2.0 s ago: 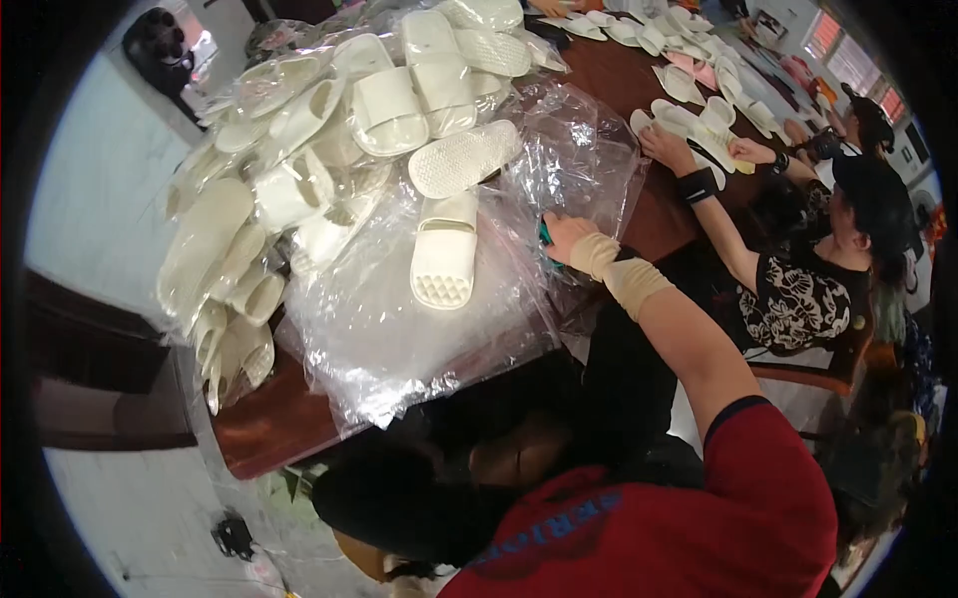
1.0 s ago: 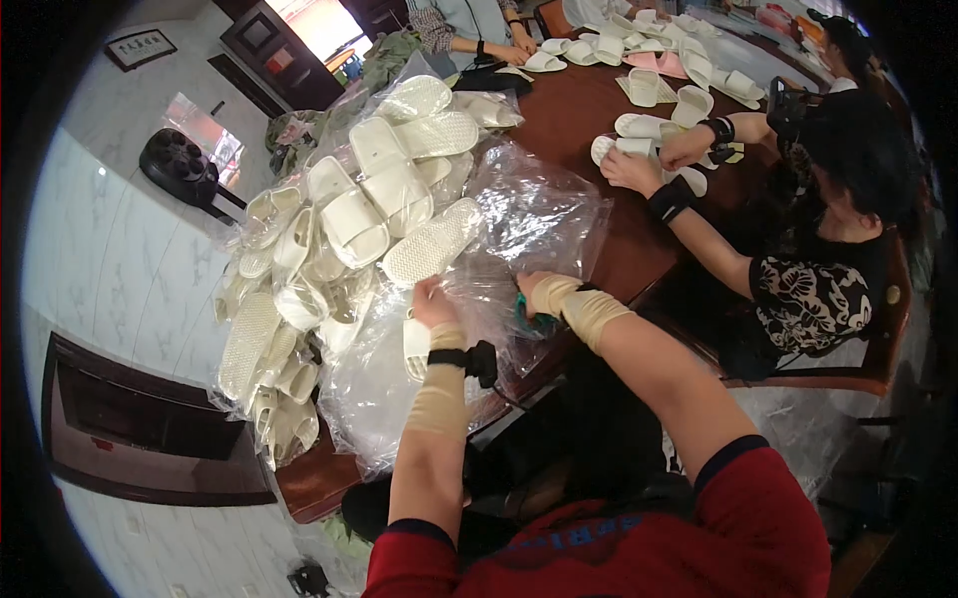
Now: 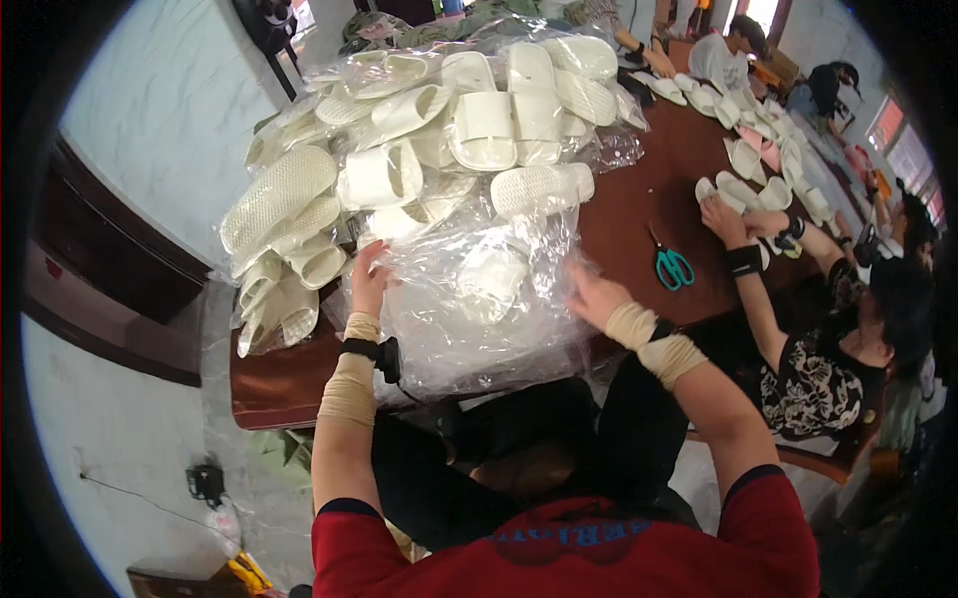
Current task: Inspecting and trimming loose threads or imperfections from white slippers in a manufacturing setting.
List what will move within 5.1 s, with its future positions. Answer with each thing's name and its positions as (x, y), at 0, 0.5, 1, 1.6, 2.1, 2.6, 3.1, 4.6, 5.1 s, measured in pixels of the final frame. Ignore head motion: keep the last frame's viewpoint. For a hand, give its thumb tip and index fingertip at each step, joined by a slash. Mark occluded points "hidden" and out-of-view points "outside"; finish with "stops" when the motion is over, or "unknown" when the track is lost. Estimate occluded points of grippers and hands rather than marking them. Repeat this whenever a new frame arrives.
single white slipper: (493, 280) (493, 280) (493, 280) (493, 280) (487, 266) (526, 295) (628, 206) (552, 295) (552, 295)
clear plastic bag: (476, 284) (470, 296) (472, 304) (459, 310) stops
pair of white slippers: (509, 120) (509, 120) (509, 120) (509, 120) (509, 120) (509, 120) (509, 120) (572, 173) (560, 237)
clear plastic bag: (509, 120) (509, 120) (509, 120) (509, 120) (509, 120) (509, 120) (509, 120) (566, 166) (568, 222)
left hand: (387, 268)/(382, 243) (340, 273)/(317, 246) (433, 329)/(429, 285) (425, 334)/(414, 296) (431, 335)/(417, 299) stops
right hand: (571, 298)/(572, 248) (559, 300)/(572, 248) (558, 294)/(556, 249) (549, 290)/(553, 262) (520, 245)/(507, 254) (554, 273)/(558, 264) (633, 202)/(634, 184) (596, 164)/(602, 134) (594, 183)/(601, 185)

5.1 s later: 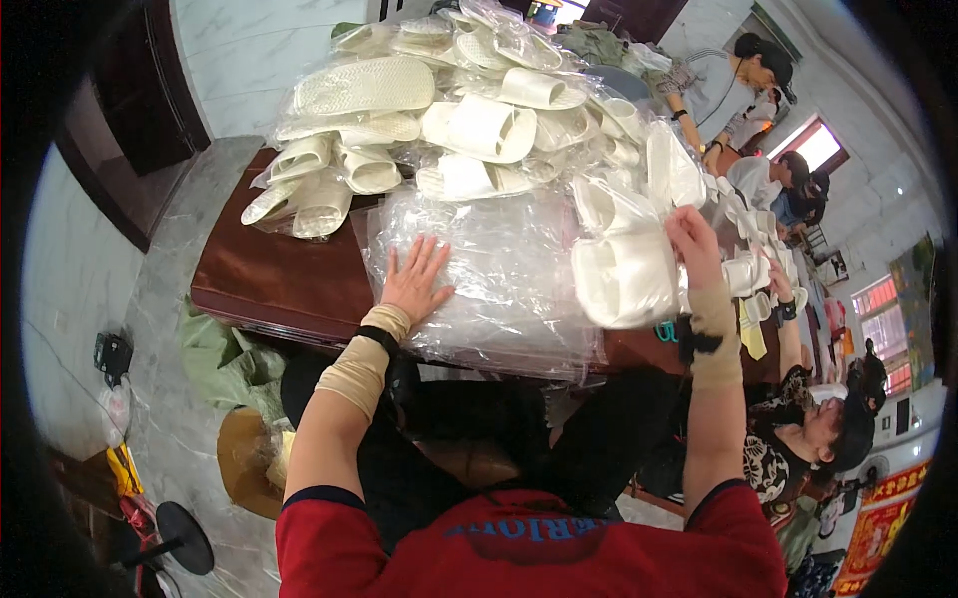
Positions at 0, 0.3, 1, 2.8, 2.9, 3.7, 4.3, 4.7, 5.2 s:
pair of white slippers: (621, 254) (522, 315) (463, 270) (496, 288) (501, 290) (677, 241) (608, 302) (696, 230) hidden
clear plastic bag: (626, 247) (533, 304) (493, 277) (496, 284) (501, 285) (508, 278) stops
pair of white slippers: hidden (618, 233) (618, 233) (618, 233) (618, 233) (618, 233) (618, 233) (618, 233) (650, 231)
clear plastic bag: hidden (629, 238) (629, 238) (629, 238) (629, 238) (629, 238) (629, 238) (629, 238) (661, 229)
left hand: (449, 289)/(444, 247) (447, 289)/(441, 241) (405, 253)/(413, 237) (423, 264)/(425, 236) (422, 264)/(425, 236) (413, 267)/(415, 237) stops
right hand: (663, 226)/(667, 231) (578, 259)/(583, 261) (579, 287)/(571, 284) (516, 294)/(518, 285) (521, 295)/(524, 288) (710, 291)/(717, 277) (643, 308)/(638, 300) (719, 232)/(729, 220) (687, 215)/(687, 213)

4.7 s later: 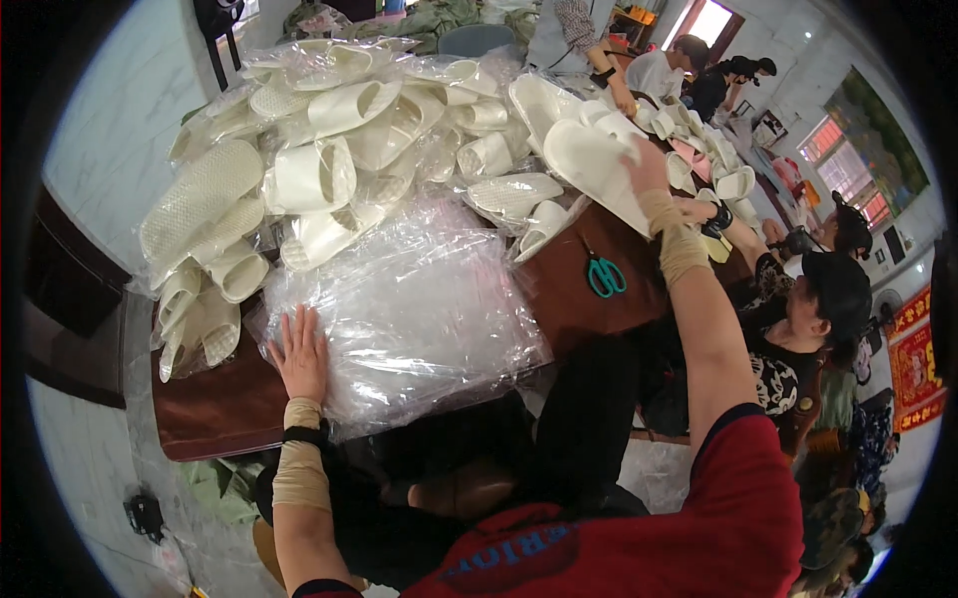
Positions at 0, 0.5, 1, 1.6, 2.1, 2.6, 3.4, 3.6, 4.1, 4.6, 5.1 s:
pair of white slippers: (521, 206) (548, 185) (577, 283) (411, 291) (410, 301) (410, 301) (410, 301) (410, 301) (410, 301) (410, 301) (425, 279)
clear plastic bag: (527, 209) (556, 180) (603, 246) (419, 268) (404, 311) (404, 311) (404, 311) (404, 311) (404, 311) (402, 302) (412, 329)
right hand: (624, 154)/(631, 137) (578, 154)/(577, 151) (613, 141)/(597, 148) (412, 150)/(403, 150) (549, 237)/(504, 228) (481, 351)/(438, 363) (460, 409)/(447, 416) (457, 417)/(446, 424) (476, 356)/(469, 349) (470, 358)/(465, 349) (454, 324)/(467, 304)

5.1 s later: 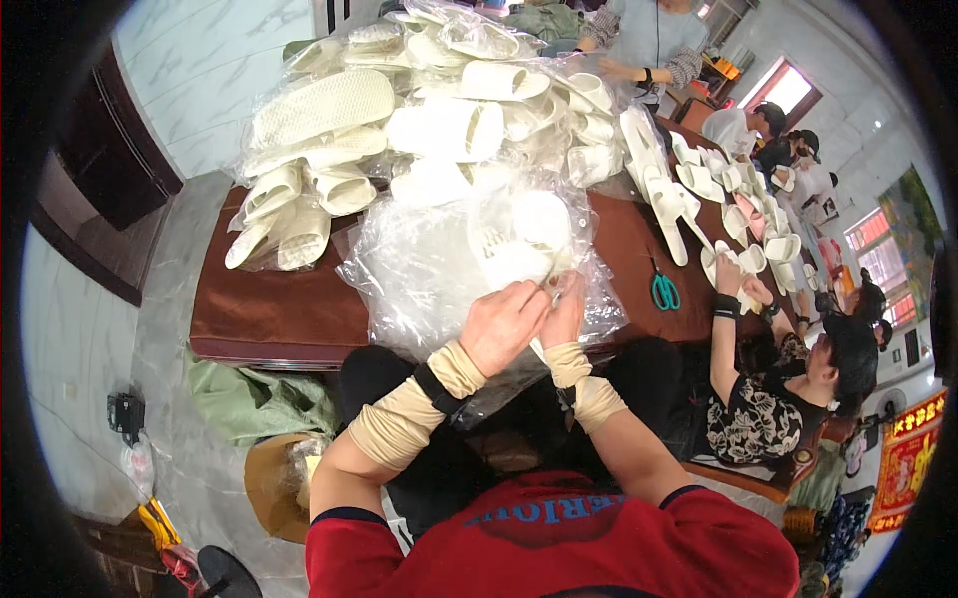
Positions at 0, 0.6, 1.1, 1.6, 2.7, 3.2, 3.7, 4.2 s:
pair of white slippers: (527, 247) (534, 264) (531, 252) (601, 239) (491, 282) (655, 224) (495, 280) (514, 280)
clear plastic bag: (509, 284) (499, 304) (490, 288) (535, 247) (483, 272) stops
left hand: (542, 309)/(542, 301) (456, 272)/(451, 274) (457, 261)/(461, 260) (436, 205)/(441, 206) (424, 276)/(424, 241) (424, 278)/(418, 246) stops
right hand: (540, 293)/(557, 278) (550, 292)/(564, 276) (570, 238)/(561, 222) (612, 249)/(607, 222) (497, 277)/(494, 275) (662, 230)/(669, 214) (502, 285)/(497, 274) (516, 284)/(515, 273)

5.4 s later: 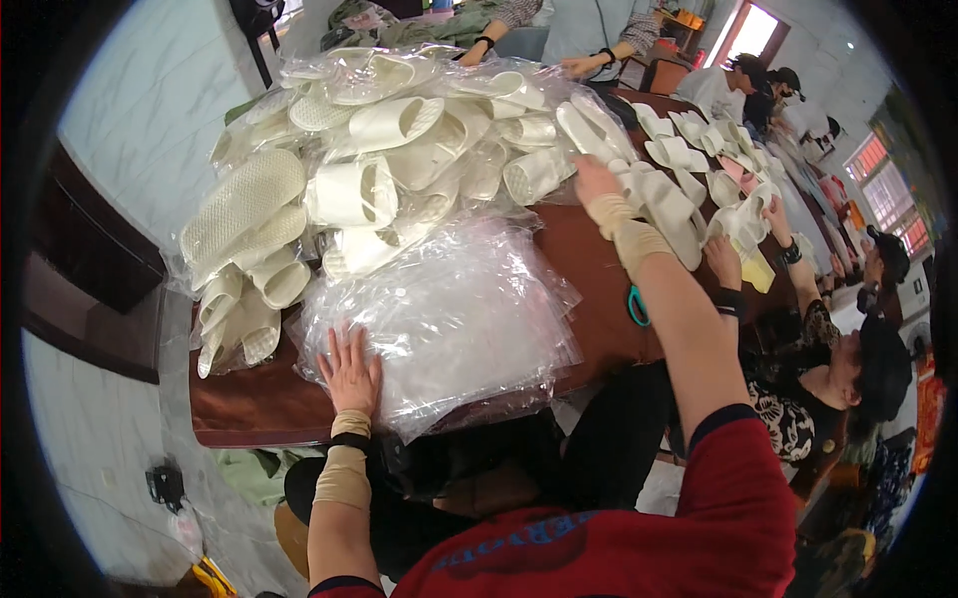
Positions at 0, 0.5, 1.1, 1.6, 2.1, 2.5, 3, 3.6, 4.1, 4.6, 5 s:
pair of white slippers: (536, 175) (536, 175) (587, 154) (507, 337) (470, 351) (470, 351) (411, 330) (436, 333) (577, 274) (433, 344) (439, 344)
clear plastic bag: (545, 178) (556, 173) (591, 140) (505, 332) (464, 357) (466, 354) (422, 337) (413, 350) (432, 330) stops
left hand: (375, 358)/(358, 328) (378, 357)/(361, 328) (381, 354)/(363, 324) (382, 349)/(361, 319) (383, 348)/(356, 317) (382, 350)/(357, 319) (389, 354)/(354, 318) (321, 337)/(322, 315) unknown
right hand: (579, 174)/(573, 160) (575, 155)/(572, 150) (630, 106)/(623, 104) (429, 349)/(419, 334) (554, 317)/(543, 314) (523, 333)/(513, 313) (446, 325)/(421, 307) (451, 330)/(435, 312) (593, 265)/(591, 250) (446, 337)/(430, 312) (457, 334)/(445, 312)

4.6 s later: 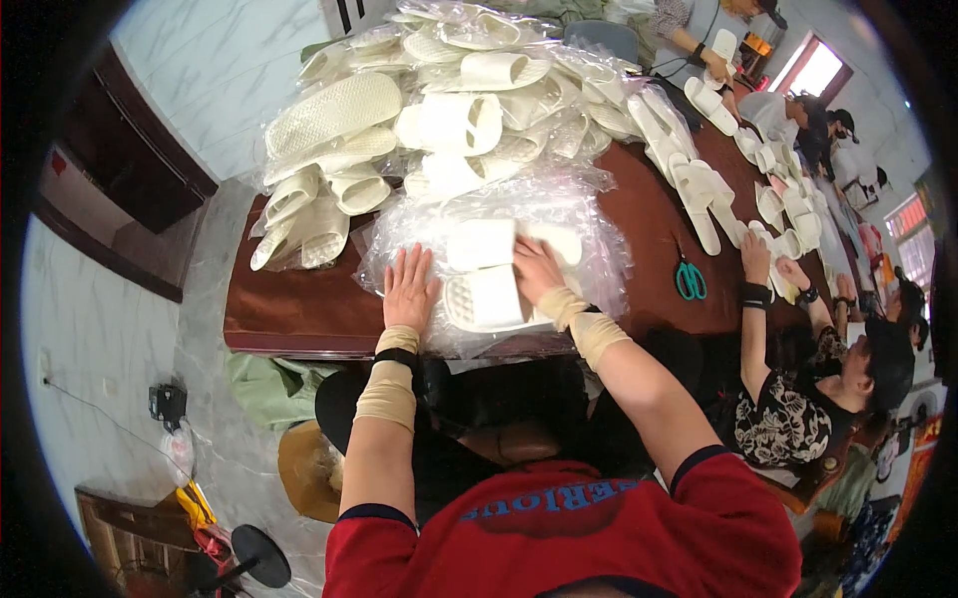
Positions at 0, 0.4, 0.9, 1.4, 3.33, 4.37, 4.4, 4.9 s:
teal-handled scissors: (687, 275) (687, 275) (687, 275) (652, 276) (549, 254) (626, 277) stops
pair of white slippers: (501, 272) (506, 274) (525, 277) (524, 275) (520, 274) (511, 269) stops
right hand: (509, 273)/(499, 247) (519, 274)/(512, 251) (682, 254)/(687, 246) (658, 289)/(666, 263) (573, 261)/(561, 237) (521, 268)/(521, 260) (519, 270)/(520, 262) (638, 257)/(634, 240)

